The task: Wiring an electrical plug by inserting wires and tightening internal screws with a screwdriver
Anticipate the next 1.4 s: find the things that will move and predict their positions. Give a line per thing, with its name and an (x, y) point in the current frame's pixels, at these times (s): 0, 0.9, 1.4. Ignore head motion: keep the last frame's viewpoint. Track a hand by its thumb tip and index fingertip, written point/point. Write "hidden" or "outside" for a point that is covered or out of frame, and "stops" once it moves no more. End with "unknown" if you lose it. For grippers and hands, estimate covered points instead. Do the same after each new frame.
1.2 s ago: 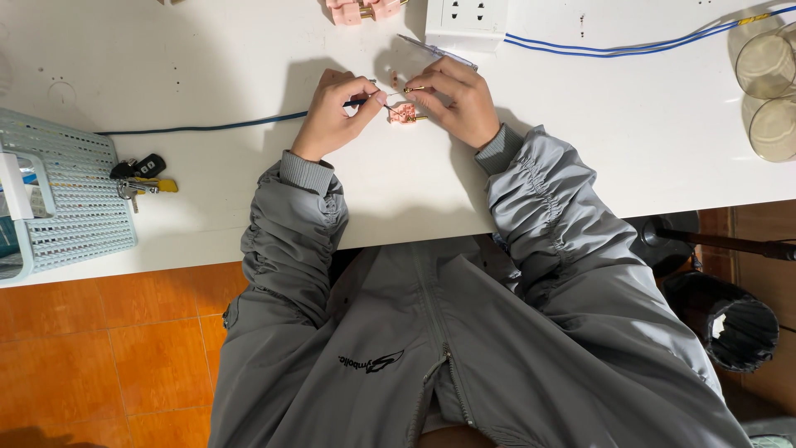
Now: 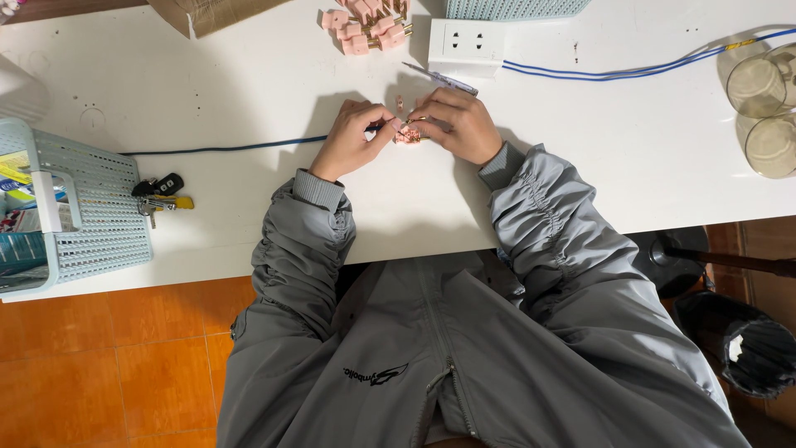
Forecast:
left hand: (399, 122)/(394, 131) (403, 142)/(401, 123) (402, 145)/(400, 136)

